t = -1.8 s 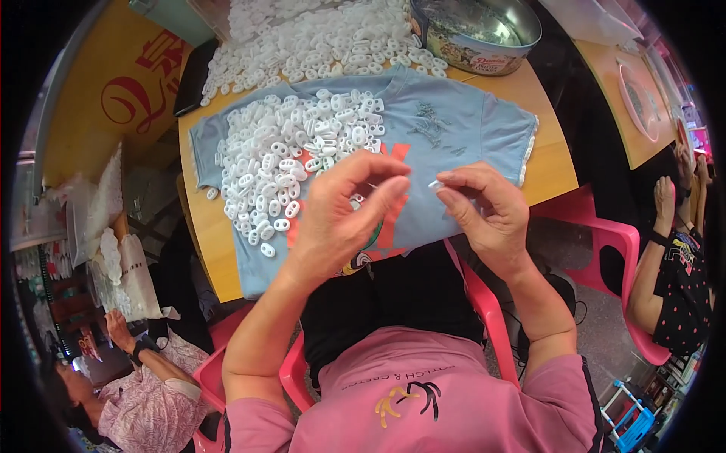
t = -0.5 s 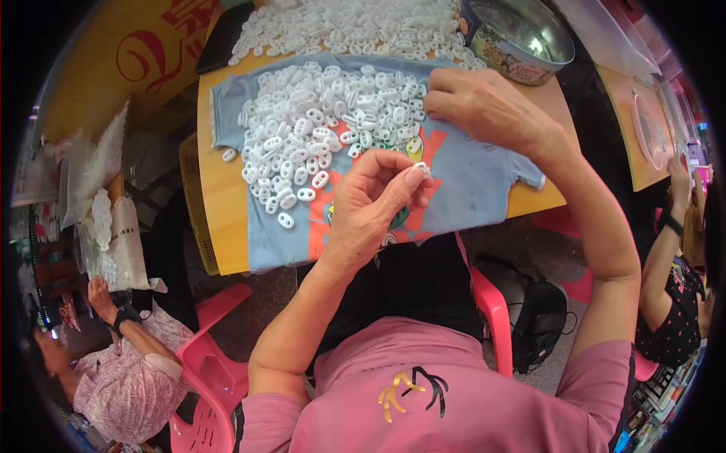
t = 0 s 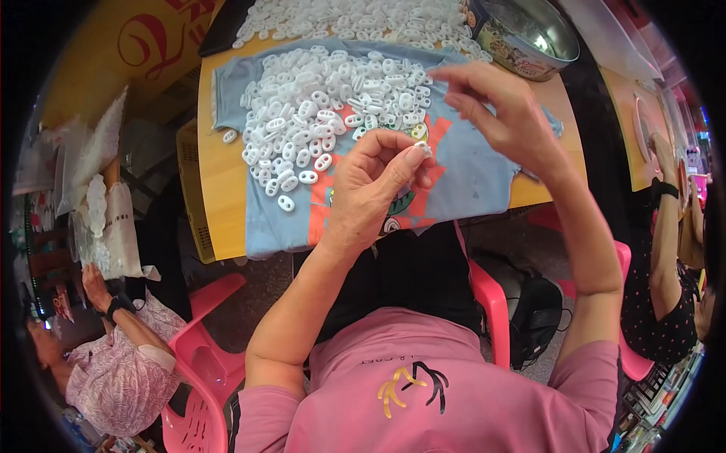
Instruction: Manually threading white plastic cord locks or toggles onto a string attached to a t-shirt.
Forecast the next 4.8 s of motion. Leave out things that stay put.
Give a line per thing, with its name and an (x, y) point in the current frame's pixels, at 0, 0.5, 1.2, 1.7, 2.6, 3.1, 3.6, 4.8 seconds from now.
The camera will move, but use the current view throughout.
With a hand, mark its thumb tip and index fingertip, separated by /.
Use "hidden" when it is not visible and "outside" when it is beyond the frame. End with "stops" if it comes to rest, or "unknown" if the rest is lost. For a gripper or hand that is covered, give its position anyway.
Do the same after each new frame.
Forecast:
small white cord lock plunger: (422, 148) (420, 143) (419, 143) (418, 142) (414, 145) (416, 140) (425, 154) (387, 120)
left hand: (417, 152)/(417, 147) (413, 148)/(413, 143) (410, 148)/(410, 143) (410, 147)/(410, 142) (411, 149)/(411, 146) (411, 146)/(412, 144) (421, 157)/(419, 155) (380, 130)/(384, 128)
right hand: (456, 102)/(445, 84) (440, 143)/(429, 135) (438, 139)/(427, 132) (437, 139)/(428, 132) (426, 143)/(431, 146) (438, 138)/(436, 133) (438, 160)/(438, 157) (436, 122)/(436, 127)

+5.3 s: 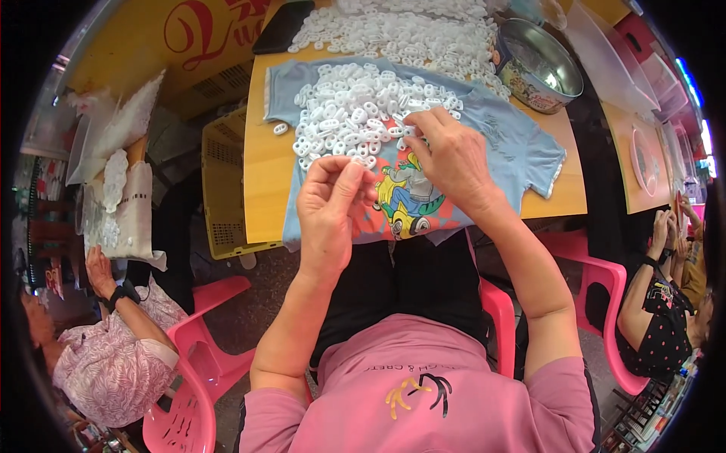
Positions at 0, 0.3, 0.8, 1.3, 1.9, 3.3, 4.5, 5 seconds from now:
small white cord lock plunger: (358, 161) (384, 158) (412, 155) (425, 161) (433, 162) (437, 171) hidden hidden
white oval cord lock housing: hidden hidden (444, 154) (453, 159) (453, 160) (443, 166) (194, 159) hidden
left hand: (352, 166)/(353, 164) (379, 163)/(379, 163) (408, 159)/(410, 155) (421, 165)/(420, 163) (430, 168)/(427, 170) (435, 175)/(433, 165) (205, 154)/(199, 146) (302, 171)/(294, 138)
right hand: (412, 139)/(416, 128) (417, 141)/(418, 127) (458, 149)/(439, 137) (466, 153)/(448, 143) (465, 157)/(453, 146) (454, 166)/(445, 140) (483, 154)/(479, 141) (461, 153)/(459, 143)

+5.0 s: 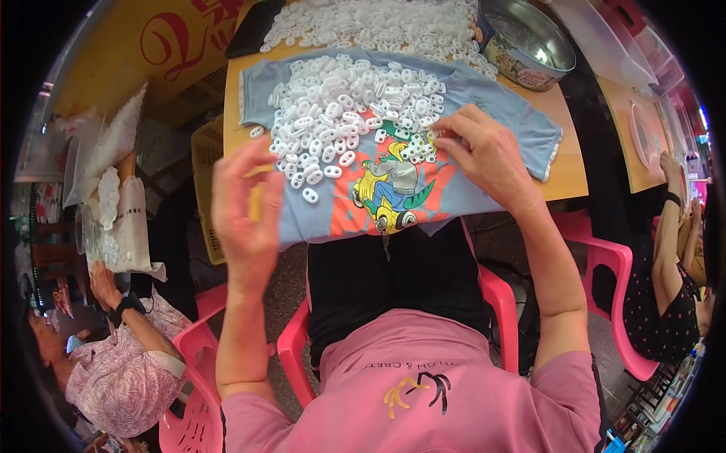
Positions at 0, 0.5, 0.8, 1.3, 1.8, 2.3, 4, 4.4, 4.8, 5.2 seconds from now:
small white cord lock plunger: hidden (438, 147) (431, 173) (443, 180) (450, 168) (449, 168) (442, 152) (436, 151) (436, 147) (442, 153)
left hand: (276, 176)/(264, 144) (436, 174)/(435, 153) (425, 185)/(424, 173) (432, 186)/(434, 177) (442, 170)/(444, 165) (444, 171)/(445, 166) (439, 158)/(435, 150) (436, 155)/(433, 154) (436, 152)/(431, 149) (441, 157)/(438, 158)
right hand: (446, 139)/(444, 128) (452, 157)/(453, 145) (439, 184)/(446, 173) (455, 192)/(458, 176) (515, 120)/(515, 116) (501, 117)/(504, 114) (459, 146)/(451, 147) (448, 149)/(445, 148) (457, 142)/(454, 140) (453, 153)/(460, 149)

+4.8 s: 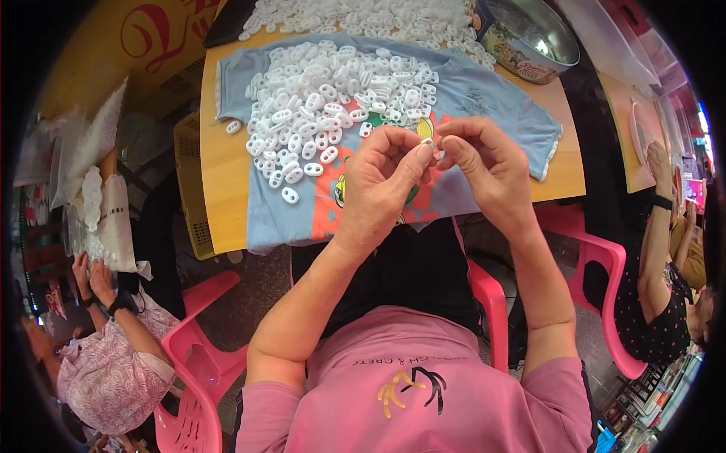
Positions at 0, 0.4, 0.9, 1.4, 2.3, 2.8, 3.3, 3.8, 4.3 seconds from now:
small white cord lock plunger: (427, 143) (433, 149) (435, 148) (367, 134) (410, 152) (429, 165) (420, 158) (418, 150) (420, 152)
white oval cord lock housing: hidden hidden hidden hidden (427, 132) (442, 129) (441, 135) (449, 141) (442, 142)
left hand: (426, 149)/(421, 145) (432, 154)/(429, 154) (436, 155)/(432, 153) (365, 142)/(365, 138) (403, 156)/(405, 146) (422, 171)/(420, 160) (420, 170)/(416, 157) (415, 158)/(412, 153) (420, 159)/(416, 154)
right hand: (450, 138)/(447, 135) (445, 150)/(453, 146) (442, 147)/(454, 152) (423, 100)/(416, 89) (445, 130)/(432, 121) (450, 133)/(434, 122) (457, 136)/(435, 118) (460, 147)/(442, 120) (449, 153)/(441, 128)

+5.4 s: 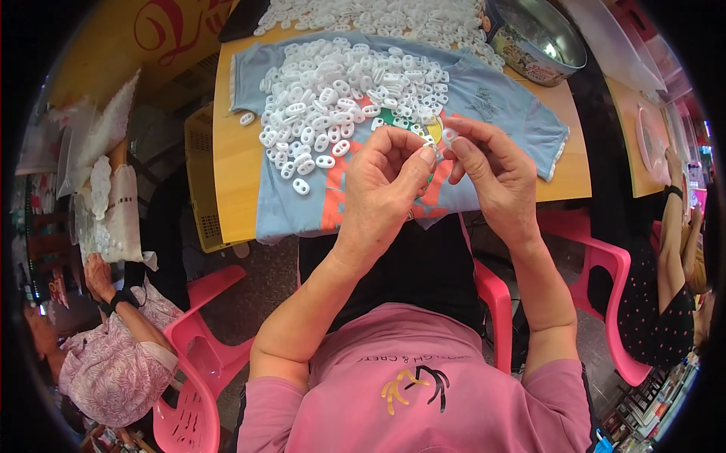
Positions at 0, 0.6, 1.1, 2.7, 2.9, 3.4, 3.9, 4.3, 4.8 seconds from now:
white oval cord lock housing: (449, 137) (450, 138) (451, 139) (444, 135) (445, 135) (440, 140) (416, 133) (417, 142) (411, 174)
left hand: (428, 148)/(424, 149) (429, 147)/(426, 150) (431, 146)/(428, 147) (428, 147)/(424, 147) (428, 148)/(424, 148) (430, 146)/(426, 149) (409, 143)/(410, 144) (411, 157)/(411, 134) (421, 193)/(440, 173)
right hand: (459, 144)/(448, 121) (463, 143)/(446, 121) (469, 136)/(440, 119) (458, 139)/(450, 133) (458, 140)/(451, 129) (451, 151)/(446, 133) (429, 148)/(426, 128) (436, 147)/(428, 108) (429, 181)/(427, 108)

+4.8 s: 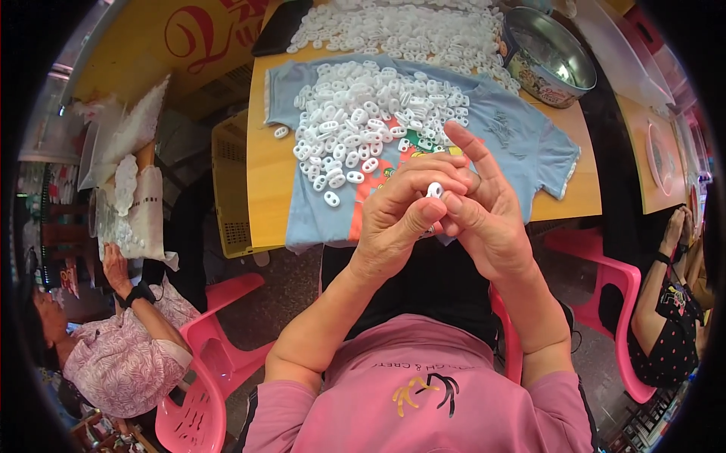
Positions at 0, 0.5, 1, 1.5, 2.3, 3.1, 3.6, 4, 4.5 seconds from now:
white oval cord lock housing: (434, 190) (244, 145) hidden hidden hidden hidden hidden hidden hidden
small white cord lock plunger: hidden hidden hidden hidden (441, 139) (445, 156) (455, 164) stops
left hand: (443, 207)/(461, 190) (254, 147)/(257, 126) (285, 161)/(277, 132) (418, 189)/(426, 175) (437, 146)/(435, 140) (443, 160)/(444, 160) (448, 164)/(448, 160) (449, 167)/(448, 164) (443, 161)/(445, 159)
right hand: (451, 197)/(449, 131) (470, 168)/(460, 141) (448, 135)/(446, 126) (434, 134)/(438, 127) (454, 137)/(444, 141) (453, 164)/(448, 155) (538, 147)/(538, 141) (517, 156)/(519, 149) (524, 147)/(527, 141)

